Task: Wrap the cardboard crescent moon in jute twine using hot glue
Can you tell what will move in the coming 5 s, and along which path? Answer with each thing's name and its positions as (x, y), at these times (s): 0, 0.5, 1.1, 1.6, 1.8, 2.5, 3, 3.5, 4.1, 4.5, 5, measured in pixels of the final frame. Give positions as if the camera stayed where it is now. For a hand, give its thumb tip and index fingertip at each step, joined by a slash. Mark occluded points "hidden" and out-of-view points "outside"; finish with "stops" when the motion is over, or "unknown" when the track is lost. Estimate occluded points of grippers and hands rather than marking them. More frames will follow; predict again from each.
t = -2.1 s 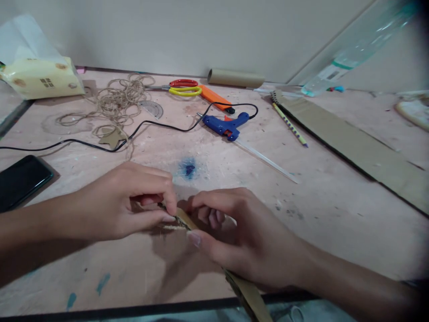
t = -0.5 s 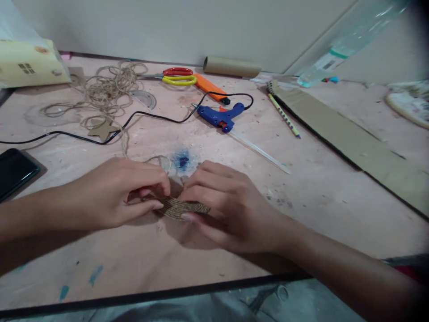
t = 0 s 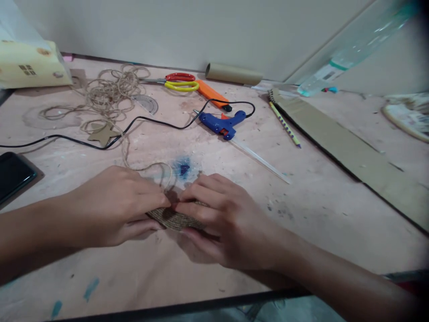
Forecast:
twine-wrapped cardboard crescent: (174, 219) (177, 219) (169, 224) (167, 225) (169, 224) (167, 225) (164, 225) (165, 226) (178, 207) (175, 195) (187, 175)
orange utility knife: (212, 95) (212, 95) (212, 95) (212, 95) (212, 95) (212, 95) (212, 95) (212, 95) (212, 95) (211, 94) outside
left hand: (161, 216)/(163, 212) (156, 215)/(158, 217) (153, 222)/(155, 220) (152, 221)/(154, 221) (152, 221)/(155, 218) (150, 223)/(153, 220) (151, 221)/(149, 220) (151, 223)/(148, 221) (151, 226)/(155, 207) (150, 213)/(157, 205) (182, 210)/(173, 209)
right hand: (181, 225)/(175, 215) (189, 222)/(175, 209) (177, 224)/(172, 221) (179, 224)/(175, 228) (186, 220)/(180, 226) (178, 227)/(174, 230) (174, 220)/(175, 229) (174, 214)/(174, 222) (227, 98)/(225, 101) (201, 95)/(205, 89) outside/(294, 12)

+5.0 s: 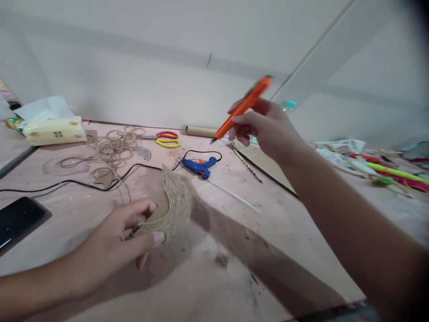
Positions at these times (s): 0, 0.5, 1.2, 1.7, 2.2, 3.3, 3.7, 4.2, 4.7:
twine-wrapped cardboard crescent: (172, 207) (165, 188) (168, 184) (151, 181) (148, 172) (144, 175) (146, 173) stops
orange utility knife: (243, 107) (212, 178) (211, 181) (204, 186) (199, 198) (199, 191) (191, 199) (190, 198) (190, 202)
left hand: (168, 235)/(162, 236) (162, 204)/(157, 205) (168, 202)/(162, 201) (163, 209)/(151, 204) (167, 209)/(160, 201) (161, 204)/(151, 195) (170, 205)/(152, 200) (165, 190)/(152, 203) (160, 189)/(148, 206)
right hand: (232, 113)/(223, 116) (210, 185)/(202, 164) (212, 196)/(195, 171) (214, 210)/(203, 172) (206, 208)/(200, 186) (205, 222)/(198, 185) (206, 205)/(195, 183) (205, 200)/(197, 180) (209, 208)/(193, 186)

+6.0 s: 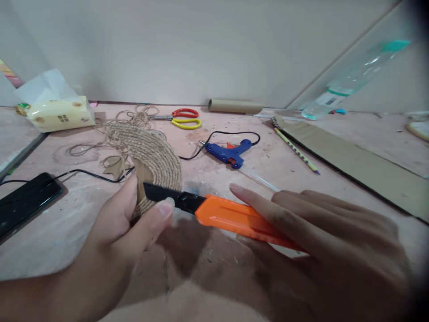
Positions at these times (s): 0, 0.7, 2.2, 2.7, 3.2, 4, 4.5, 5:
twine-wrapped cardboard crescent: (158, 163) (160, 164) (164, 165) (164, 168) (166, 165) (160, 164) (156, 174) (158, 174)
orange utility knife: (225, 216) (226, 215) (231, 218) hidden hidden (235, 222) (231, 226) (230, 226)
left hand: (170, 194)/(154, 214) (175, 195)/(165, 199) (177, 202)/(160, 212) (181, 201)/(178, 185) (184, 207)/(177, 197) (183, 208)/(169, 204) (181, 228)/(167, 235) (196, 222)/(184, 205)
right hand: (244, 220)/(230, 194) (248, 220)/(233, 201) (255, 215)/(233, 191) unknown

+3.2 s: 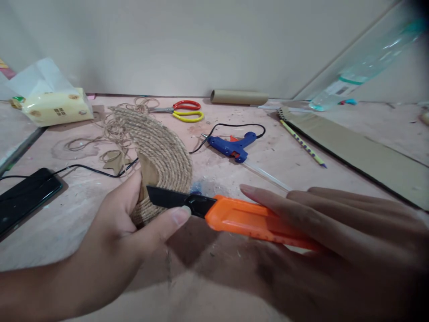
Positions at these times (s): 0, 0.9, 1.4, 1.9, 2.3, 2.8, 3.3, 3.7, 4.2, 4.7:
twine-wrapped cardboard crescent: (168, 159) (161, 158) (157, 168) (159, 168) (159, 166) (156, 163) (154, 162) (150, 162) (154, 163) (158, 165)
orange utility knife: hidden (240, 217) (236, 221) (234, 221) (233, 220) stops
left hand: (187, 203)/(180, 191) (185, 204)/(171, 199) (184, 224)/(170, 231) (200, 218)/(187, 200) (193, 206)/(166, 213) (192, 199)/(170, 192) (191, 203)/(169, 194) (191, 203)/(164, 197) (190, 201)/(170, 193) (187, 198)/(163, 205)

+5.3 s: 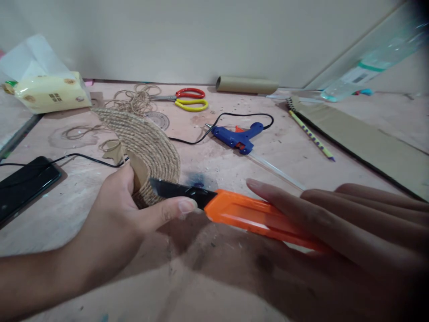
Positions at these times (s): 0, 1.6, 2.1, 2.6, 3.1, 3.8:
right hand: (253, 218)/(246, 185) (259, 212)/(238, 196) (259, 213)/(243, 193) (244, 216)/(241, 192) (250, 216)/(241, 189) (257, 213)/(240, 192)

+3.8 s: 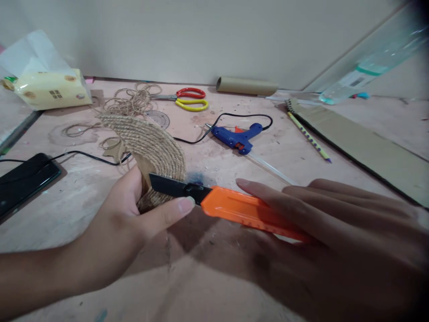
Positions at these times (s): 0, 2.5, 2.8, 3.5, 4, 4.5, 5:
twine-wrapped cardboard crescent: (160, 155) (169, 156) (163, 151) (171, 166) (193, 235) (199, 248) (196, 247)
orange utility knife: (232, 207) (240, 208) (243, 204) (237, 180) (234, 166) stops
left hand: (194, 192)/(174, 182) (196, 195)/(186, 193) (199, 191)/(180, 185) (188, 194)/(175, 208) (208, 223)/(202, 265) (224, 233)/(202, 285) (211, 223)/(201, 279)
right hand: (254, 211)/(238, 191) (270, 219)/(249, 181) (275, 213)/(248, 180) unknown

